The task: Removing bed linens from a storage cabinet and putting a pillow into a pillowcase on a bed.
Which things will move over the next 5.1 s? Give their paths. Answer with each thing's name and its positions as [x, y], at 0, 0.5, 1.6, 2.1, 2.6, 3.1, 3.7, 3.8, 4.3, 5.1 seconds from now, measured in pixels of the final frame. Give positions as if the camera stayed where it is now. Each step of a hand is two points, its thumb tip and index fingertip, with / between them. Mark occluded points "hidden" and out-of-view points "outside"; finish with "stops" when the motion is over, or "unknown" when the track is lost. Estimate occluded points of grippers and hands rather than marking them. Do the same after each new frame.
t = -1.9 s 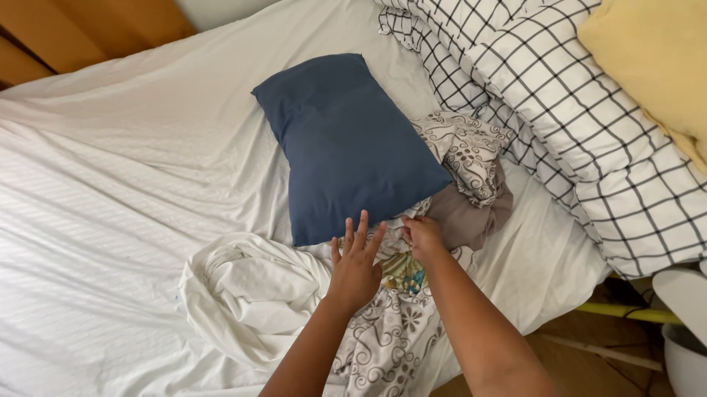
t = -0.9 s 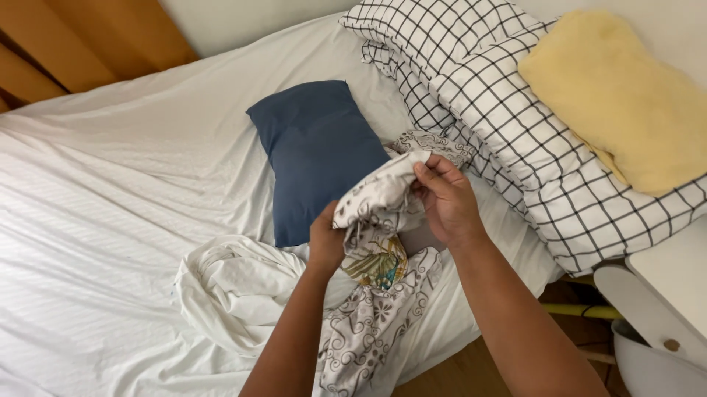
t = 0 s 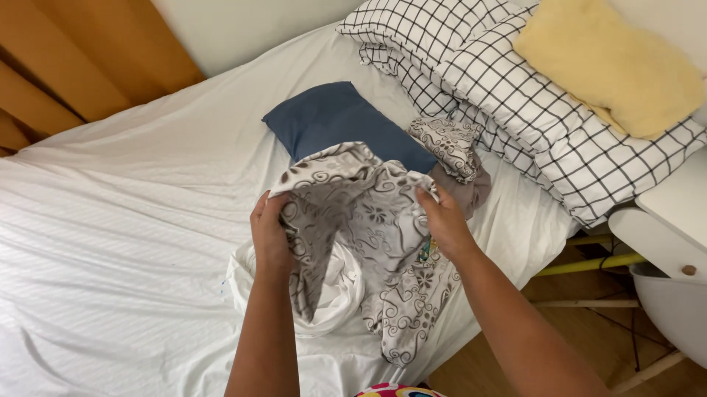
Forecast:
white pillowcase with brown swirl pattern: [351, 212] [353, 229] [406, 211] [400, 198] [398, 202] [396, 186] [401, 182] [394, 184] [389, 205] [375, 193]
left hand: [282, 195]/[290, 192] [272, 198]/[271, 206] [346, 204]/[342, 192] [350, 172]/[348, 174] [389, 207]/[384, 192] [356, 164]/[357, 152] [372, 168]/[381, 154] [361, 166]/[375, 156] [389, 192]/[328, 197] [324, 176]/[332, 170]
right hand: [419, 191]/[412, 181] [451, 196]/[447, 205] [464, 148]/[445, 154] [465, 143]/[464, 143] [466, 146]/[455, 144] [455, 161]/[469, 132] [400, 202]/[408, 184] [401, 199]/[406, 186] [403, 204]/[394, 201] [432, 206]/[432, 189]

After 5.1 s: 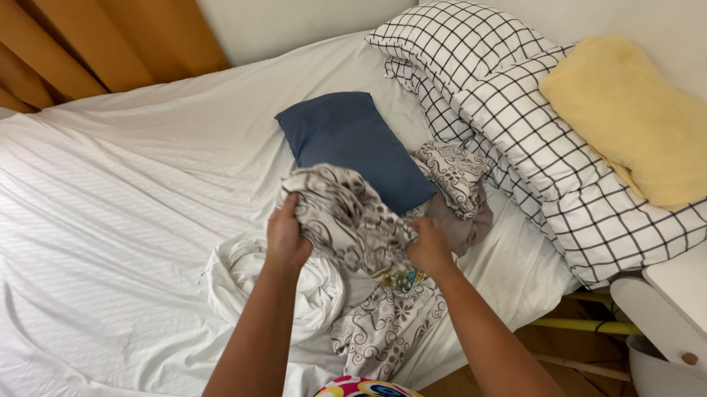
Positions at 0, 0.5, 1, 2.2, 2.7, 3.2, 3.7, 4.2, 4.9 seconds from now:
white pillowcase with brown swirl pattern: [348, 218] [354, 229] [367, 210] [346, 242] [364, 251] [353, 235] [355, 232] [352, 254] [376, 241]
left hand: [294, 195]/[305, 189] [328, 212]/[341, 200] [360, 234]/[336, 192] [295, 199]/[301, 194] [370, 240]/[354, 222] [297, 199]/[308, 201] [335, 201]/[344, 208] [317, 207]/[310, 195] [319, 224]/[323, 220]
right hand: [408, 240]/[412, 222] [382, 223]/[388, 206] [381, 213]/[374, 204] [381, 225]/[375, 215] [378, 226]/[367, 224] [416, 217]/[415, 210] [372, 234]/[378, 219] [383, 220]/[389, 233] [451, 188]/[444, 195]

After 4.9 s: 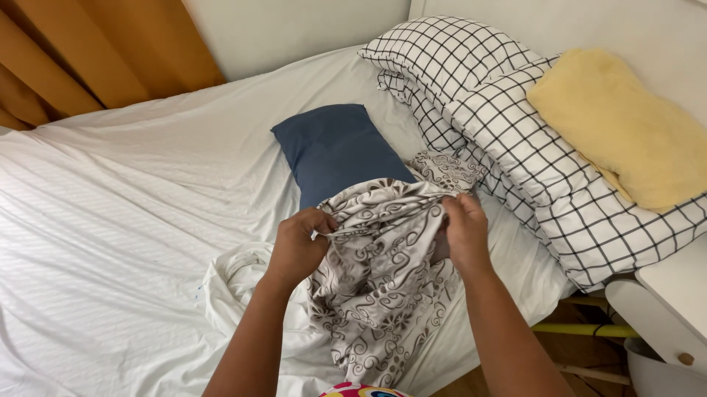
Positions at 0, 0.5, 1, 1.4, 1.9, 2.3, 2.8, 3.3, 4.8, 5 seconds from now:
white pillowcase with brown swirl pattern: [376, 251] [370, 269] [371, 275] [371, 277] [367, 245] [371, 261] [362, 264] [366, 270] [359, 280] [358, 281]
left hand: [320, 236]/[323, 232] [344, 237]/[345, 235] [365, 236]/[354, 219] [356, 224]/[351, 230] [339, 199]/[342, 206] [354, 203]/[357, 211] [331, 189]/[319, 192] [365, 223]/[350, 232] [352, 212]/[348, 226] [350, 210]/[348, 224]
right hand: [446, 198]/[439, 205] [373, 257]/[373, 235] [389, 234]/[382, 223] [395, 231]/[388, 222] [429, 204]/[427, 195] [379, 249]/[381, 222] [404, 204]/[406, 204] [398, 196]/[406, 183] [396, 232]/[399, 231] [414, 225]/[404, 223]

